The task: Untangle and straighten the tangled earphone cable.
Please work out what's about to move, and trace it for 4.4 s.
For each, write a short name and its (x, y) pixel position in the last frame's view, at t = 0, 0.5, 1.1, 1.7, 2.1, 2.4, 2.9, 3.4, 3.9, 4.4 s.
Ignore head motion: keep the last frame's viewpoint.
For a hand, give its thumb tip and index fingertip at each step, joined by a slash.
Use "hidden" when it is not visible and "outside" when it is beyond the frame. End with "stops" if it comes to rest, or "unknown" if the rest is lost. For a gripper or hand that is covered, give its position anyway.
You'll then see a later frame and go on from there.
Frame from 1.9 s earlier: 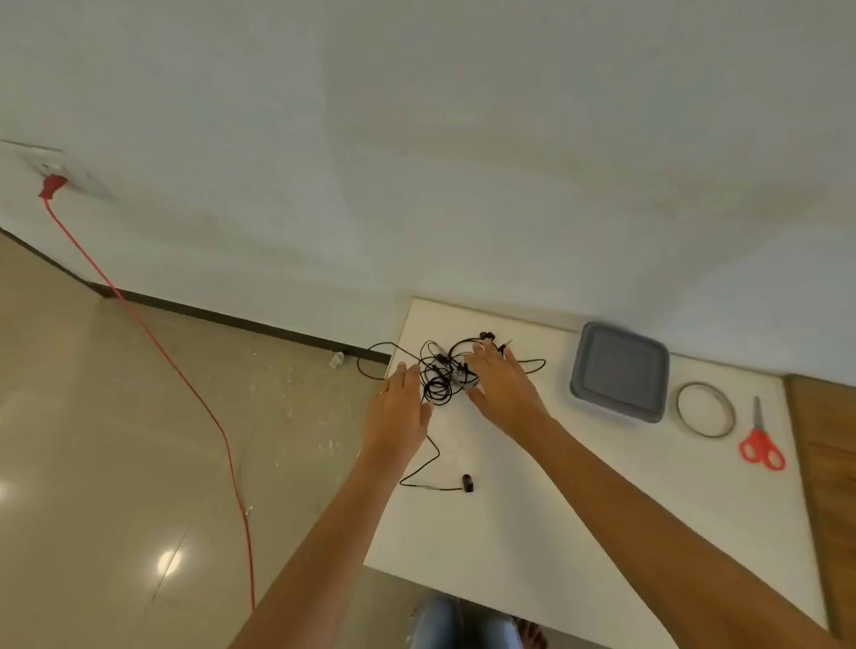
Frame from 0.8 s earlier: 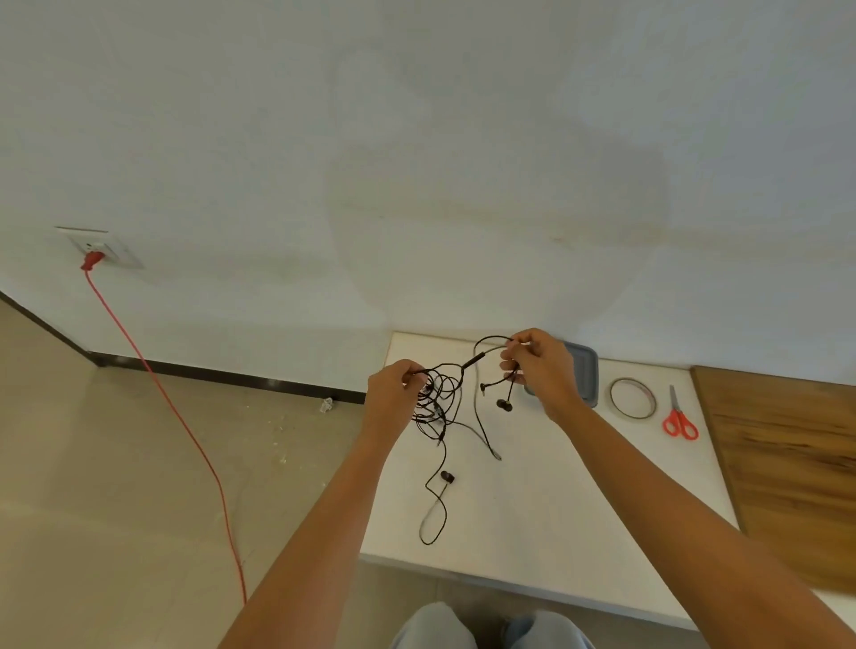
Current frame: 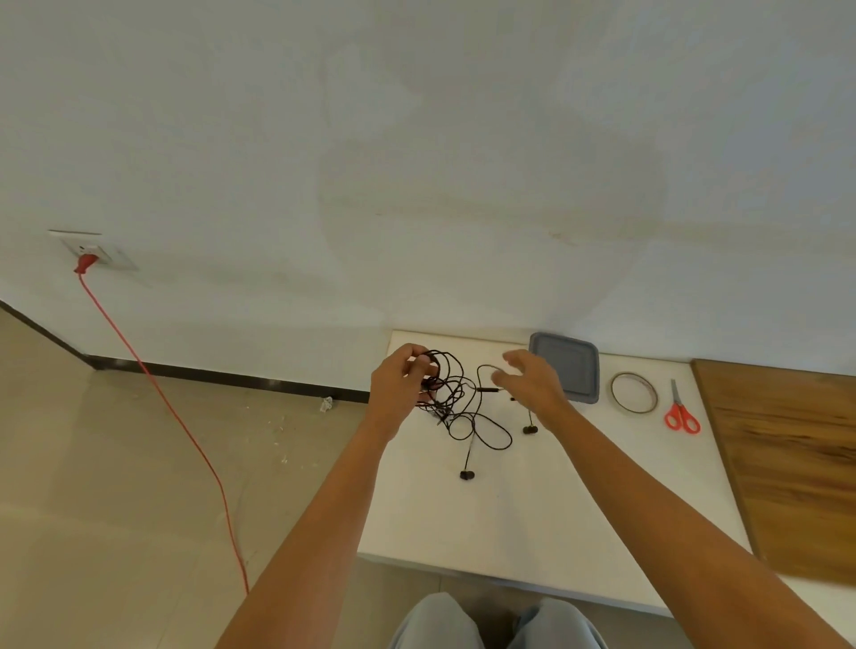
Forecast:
black wired earphones with inline remote: (448, 379) (495, 365) (518, 339) (501, 300) (475, 257) (459, 286) (533, 327) (543, 339) (520, 310) (502, 315)
thin black wired earphones: (445, 408) (451, 410) (472, 425) stops
left hand: (424, 355)/(430, 359) (443, 338)/(440, 370) (421, 325)/(409, 322) (473, 278)/(489, 296) (432, 230)/(452, 239) (414, 226)/(427, 249) (534, 338)/(528, 333) (542, 339)/(526, 341) (475, 288)/(483, 296) (469, 281)/(482, 293)
right hand: (490, 372)/(493, 359) (525, 319)/(519, 322) (588, 297)/(580, 297) (541, 341)/(539, 326) (557, 347)/(552, 336) (565, 340)/(563, 324) (552, 309)/(547, 297) (550, 318)/(551, 316) (564, 338)/(556, 341) (552, 334)/(539, 355)

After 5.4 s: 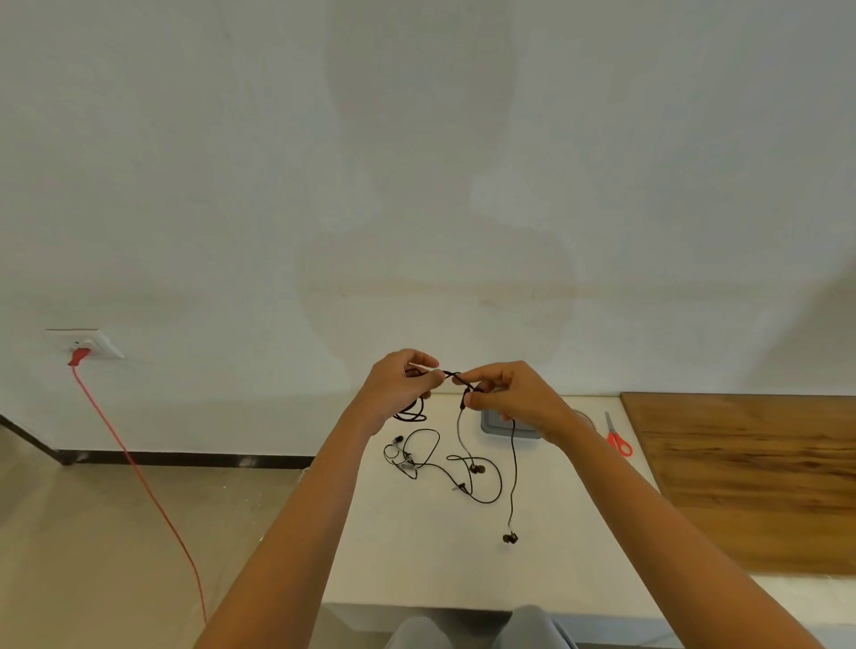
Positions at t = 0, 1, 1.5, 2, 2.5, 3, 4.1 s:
black wired earphones with inline remote: (449, 376) (474, 386) (463, 388) (482, 394) (445, 411) (460, 398) (448, 402)
left hand: (442, 377)/(438, 369) (432, 381)/(429, 393) (441, 369)/(457, 388) (394, 397)/(397, 420) (431, 409)/(425, 421) (393, 389)/(406, 399) (298, 350)/(314, 360)
right hand: (464, 398)/(457, 381) (514, 381)/(501, 393) (464, 409)/(456, 412) (557, 389)/(544, 398) (474, 401)/(460, 408) (546, 400)/(530, 402) (581, 455)/(583, 446)

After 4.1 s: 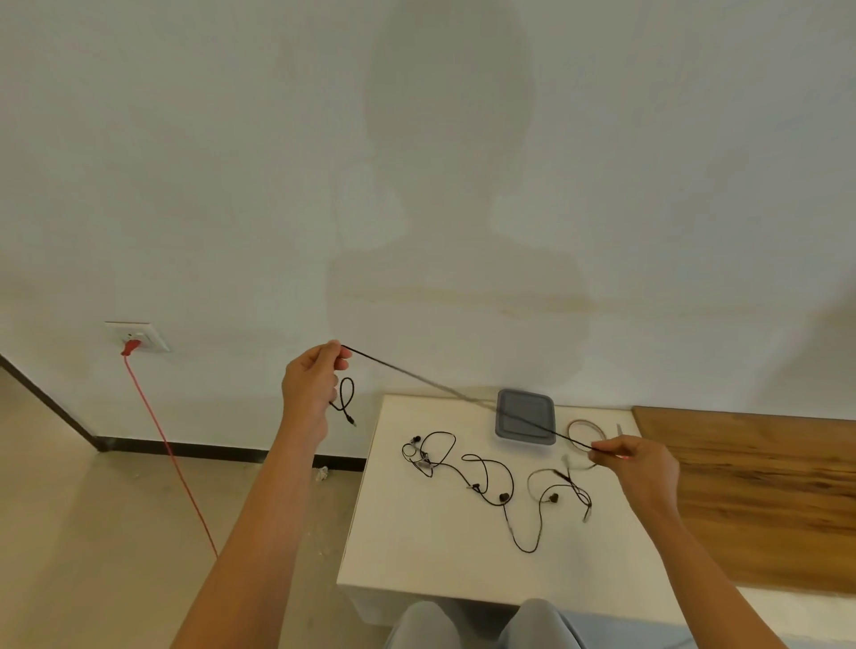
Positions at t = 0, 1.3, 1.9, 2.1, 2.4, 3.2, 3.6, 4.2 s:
black wired earphones with inline remote: (468, 397) (522, 393) (514, 466) (490, 417) (477, 427) (470, 413) (478, 427) (472, 411)
left hand: (338, 343)/(352, 353) (391, 415)/(389, 440) (462, 410)/(463, 435) (401, 403)/(401, 428) (344, 449)/(339, 478) (397, 417)/(402, 435) (419, 417)/(412, 431) (440, 399)/(445, 411)
right hand: (589, 454)/(592, 446) (561, 391)/(547, 394) (471, 421)/(476, 432) (513, 420)/(513, 433) (531, 420)/(528, 428) (520, 412)/(526, 423) (501, 414)/(500, 423) (504, 419)/(502, 421)

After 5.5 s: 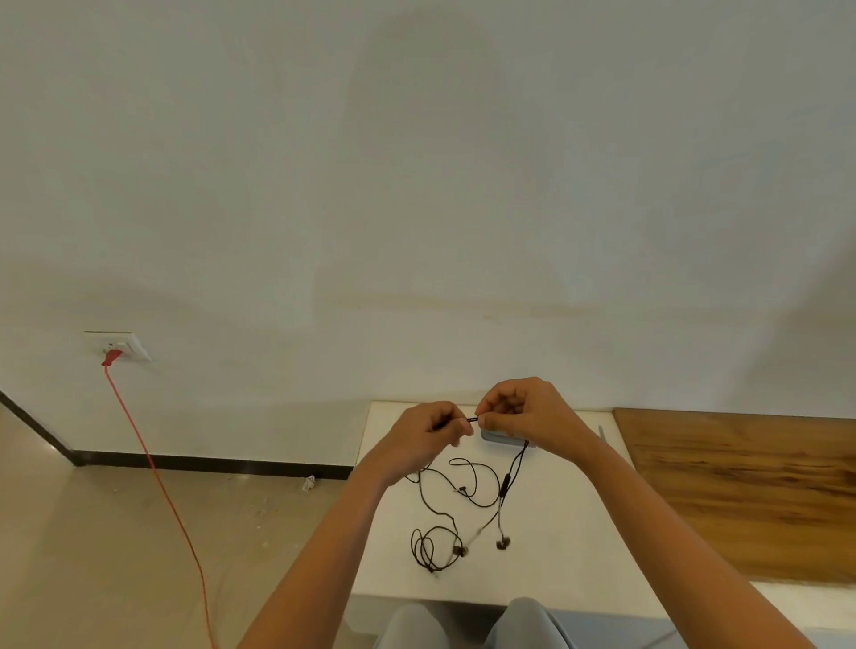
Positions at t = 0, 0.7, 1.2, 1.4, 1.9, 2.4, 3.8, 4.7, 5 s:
black wired earphones with inline remote: (473, 420) (451, 411) (419, 386) (405, 381) (385, 384) (404, 403) (488, 442) (477, 422) (519, 507)
left hand: (463, 420)/(468, 432) (402, 399)/(408, 410) (377, 368)/(384, 378) (361, 364)/(367, 373) (359, 377)/(365, 386) (384, 400)/(391, 412) (374, 434)/(365, 459) (399, 423)/(399, 452) (426, 417)/(428, 447)
right hand: (481, 419)/(481, 416) (507, 429)/(505, 430) (510, 415)/(540, 449) (530, 418)/(557, 455) (550, 434)/(550, 433) (570, 438)/(572, 458) (618, 448)/(603, 453) (555, 418)/(538, 426) (473, 449)/(463, 423)

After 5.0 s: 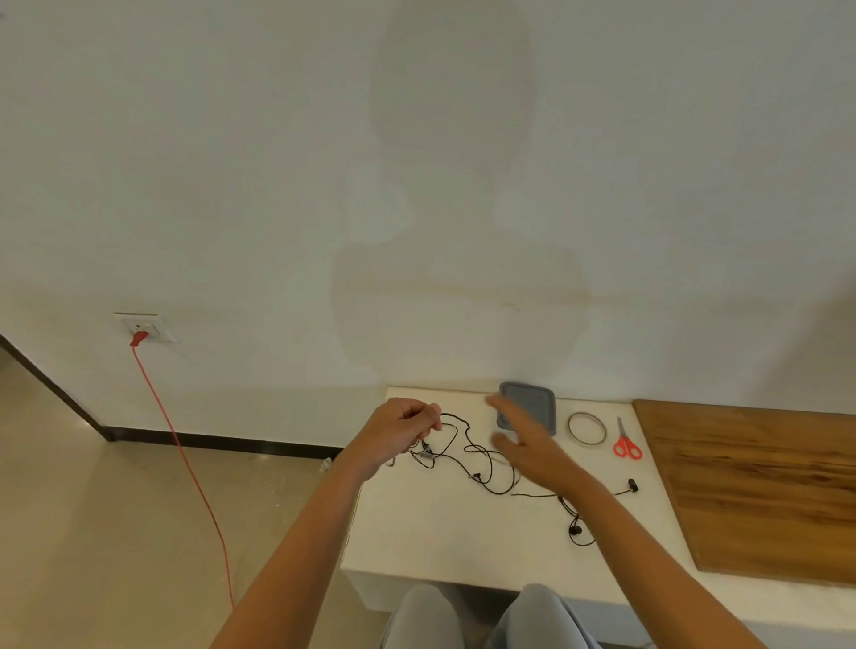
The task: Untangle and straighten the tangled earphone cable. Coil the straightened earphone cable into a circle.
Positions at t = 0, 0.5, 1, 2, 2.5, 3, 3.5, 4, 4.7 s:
black wired earphones with inline remote: (535, 495) (481, 398) (479, 391) (449, 432) (444, 404) (429, 422) (443, 413) (443, 427) (439, 403)
left hand: (442, 402)/(444, 433) (427, 401)/(432, 428) (450, 392)/(449, 422) (455, 413)/(473, 431) (448, 373)/(466, 384) (442, 390)/(457, 401) (446, 381)/(471, 389) (450, 402)/(466, 414) (433, 371)/(451, 380)
right hand: (489, 436)/(479, 410) (534, 397)/(517, 401) (483, 392)/(467, 401) (471, 401)/(464, 421) (459, 419)/(446, 426) (454, 415)/(449, 440) (458, 419)/(451, 434) (458, 413)/(462, 441) (455, 416)/(464, 452)

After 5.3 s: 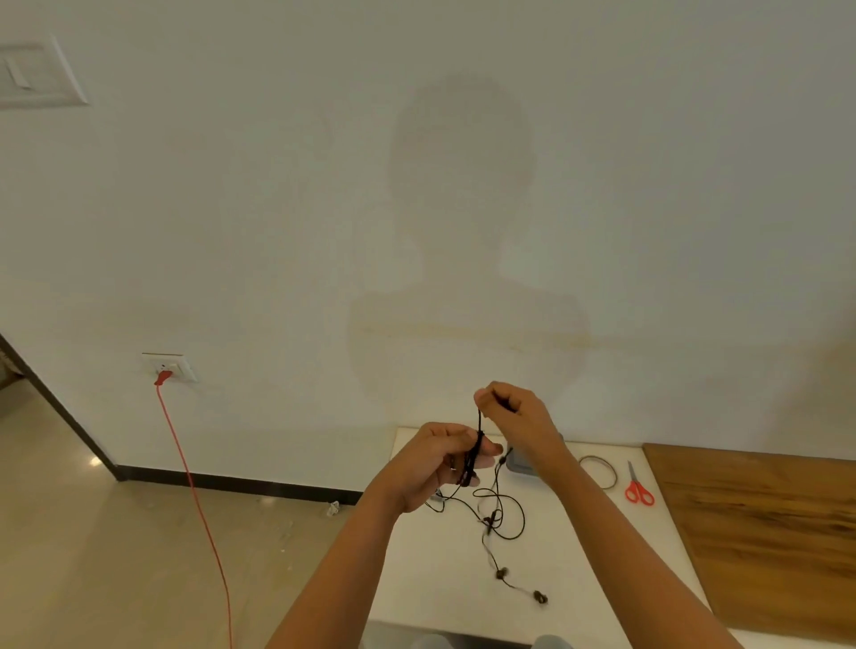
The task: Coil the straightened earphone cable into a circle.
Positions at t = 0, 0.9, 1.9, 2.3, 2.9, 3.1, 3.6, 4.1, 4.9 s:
black wired earphones with inline remote: (471, 462) (463, 453) (455, 460) (468, 476) (454, 455) (461, 473) (458, 484) (467, 482) (476, 483)
left hand: (474, 434)/(496, 448) (474, 435)/(485, 448) (463, 438)/(478, 450) (470, 454)/(487, 468) (458, 436)/(475, 446) (471, 451)/(482, 468) (467, 456)/(483, 470) (462, 452)/(470, 462) (469, 458)/(483, 470)
right hand: (476, 391)/(484, 418) (466, 454)/(478, 476) (477, 489)/(478, 508) (474, 435)/(480, 436) (465, 497)/(465, 515) (473, 468)/(469, 474) (461, 456)/(465, 447) (467, 460)/(457, 445) (480, 452)/(468, 438)

